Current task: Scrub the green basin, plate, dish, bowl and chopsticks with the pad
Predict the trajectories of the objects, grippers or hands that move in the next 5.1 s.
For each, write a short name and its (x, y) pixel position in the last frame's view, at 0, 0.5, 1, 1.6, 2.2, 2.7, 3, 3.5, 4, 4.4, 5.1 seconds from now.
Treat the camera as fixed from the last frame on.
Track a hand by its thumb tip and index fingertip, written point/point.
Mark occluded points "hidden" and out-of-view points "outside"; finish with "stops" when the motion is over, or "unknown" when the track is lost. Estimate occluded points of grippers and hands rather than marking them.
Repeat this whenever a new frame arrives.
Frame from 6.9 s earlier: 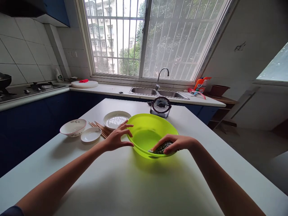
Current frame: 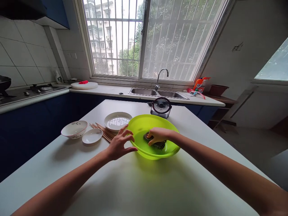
green plastic basin: (153, 137) (153, 137) (157, 139) (162, 130) (153, 121) (143, 118) (142, 119) (141, 121) (141, 123) (145, 123) (150, 117)
grey scouring pad: (156, 142) (160, 139) (172, 129) (205, 115) (205, 116) (174, 139) (174, 143) (179, 146) (187, 148) stops
left hand: (137, 149)/(134, 143) (137, 151)/(135, 142) (141, 149)/(142, 150) (150, 127)/(147, 131) (139, 111)/(138, 115) (127, 108)/(127, 110) (125, 110)/(125, 111) (123, 115)/(125, 113) (124, 118)/(129, 115) (129, 121)/(132, 116) (124, 129)/(117, 130)
right hand: (150, 146)/(149, 142) (157, 137)/(152, 136) (165, 124)/(161, 118) (200, 112)/(200, 105) (199, 116)/(196, 111) (177, 142)/(170, 139) (175, 145)/(168, 143) (168, 144)/(165, 143) (153, 148)/(151, 142) (154, 145)/(151, 145) (159, 139)/(157, 137)

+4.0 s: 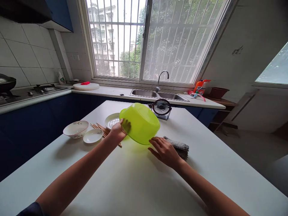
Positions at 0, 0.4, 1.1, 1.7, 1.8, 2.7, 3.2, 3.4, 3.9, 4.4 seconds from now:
green plastic basin: (140, 124) (143, 124) (148, 119) (141, 121) (141, 121) (145, 129) (145, 128) (144, 128) (142, 127) (138, 125)
grey scouring pad: (177, 148) (177, 148) (177, 148) (177, 148) (177, 148) (177, 148) (172, 141) (170, 140) (155, 124) (143, 119)
left hand: (124, 119)/(128, 116) (128, 122)/(131, 117) (123, 129)/(117, 130) (108, 125)/(104, 128) (110, 125)/(107, 126) (139, 143)/(142, 138) (136, 141)/(142, 137) (136, 141)/(140, 137) (135, 139)/(139, 132) (134, 136)/(138, 129)
right hand: (150, 147)/(149, 142) (151, 145)/(148, 145) (156, 139)/(154, 138) (154, 137)/(151, 137) (154, 137)/(151, 137) (167, 141)/(164, 140) (168, 147)/(164, 139) (173, 144)/(166, 139) (162, 132)/(158, 124) (147, 127)/(143, 118)

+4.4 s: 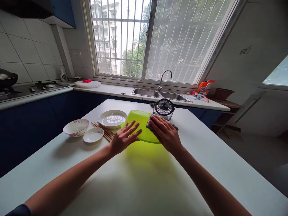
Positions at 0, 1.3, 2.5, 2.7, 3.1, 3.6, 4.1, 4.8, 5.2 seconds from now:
green plastic basin: (142, 127) (144, 124) (144, 124) (146, 125) (146, 128) (148, 130) (149, 126) (154, 129) (151, 130)
grey scouring pad: (158, 124) (166, 128) (172, 135) (174, 139) (169, 129) (169, 127) (175, 137) (175, 141) (173, 136)
left hand: (138, 139)/(142, 131) (138, 135)/(138, 131) (137, 135)/(134, 135) (138, 137)/(135, 137) (139, 140)/(135, 140) (138, 142)/(135, 141) (135, 135)/(132, 136) (140, 140)/(139, 142) (137, 141)/(136, 145)
right hand: (153, 130)/(149, 120) (150, 133)/(142, 125) (157, 140)/(149, 130) (158, 147)/(152, 135) (159, 134)/(154, 124) (163, 130)/(157, 123) (158, 145)/(153, 136) (154, 147)/(146, 141) (156, 139)/(148, 133)

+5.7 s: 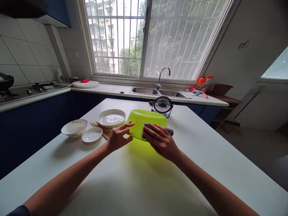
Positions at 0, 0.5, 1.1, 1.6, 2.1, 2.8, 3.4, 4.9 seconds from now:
grey scouring pad: (158, 131) (155, 121) (157, 126) (158, 128) (156, 119) (158, 129) stops
left hand: (131, 135)/(129, 138) (130, 135)/(129, 139) (128, 133)/(129, 135) (126, 131)/(125, 133) (125, 132)/(124, 134) (128, 129)/(125, 129) (136, 139)/(132, 138) (131, 138)/(126, 136)
right hand: (150, 139)/(142, 133) (154, 126)/(146, 120) (154, 133)/(146, 126) (154, 135)/(146, 129) (156, 124)/(149, 117) (151, 138)/(144, 131) (147, 142)/(140, 135) (151, 136)/(143, 132)

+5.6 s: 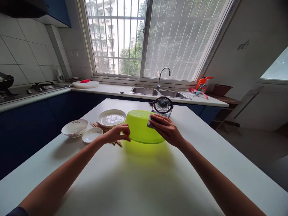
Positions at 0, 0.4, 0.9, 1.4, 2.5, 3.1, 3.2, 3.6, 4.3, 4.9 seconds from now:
grey scouring pad: (157, 122) (159, 131) (159, 132) (157, 134) (157, 134) (156, 125) (159, 128) (159, 134) (158, 135) (158, 129)
right hand: (156, 127)/(149, 121) (154, 142)/(148, 134) (151, 141)/(144, 136) (148, 141)/(139, 136) (151, 142)/(143, 137) (155, 130)/(148, 124) (156, 135)/(148, 130) (154, 143)/(147, 138) (150, 145)/(143, 137) (154, 135)/(146, 130)

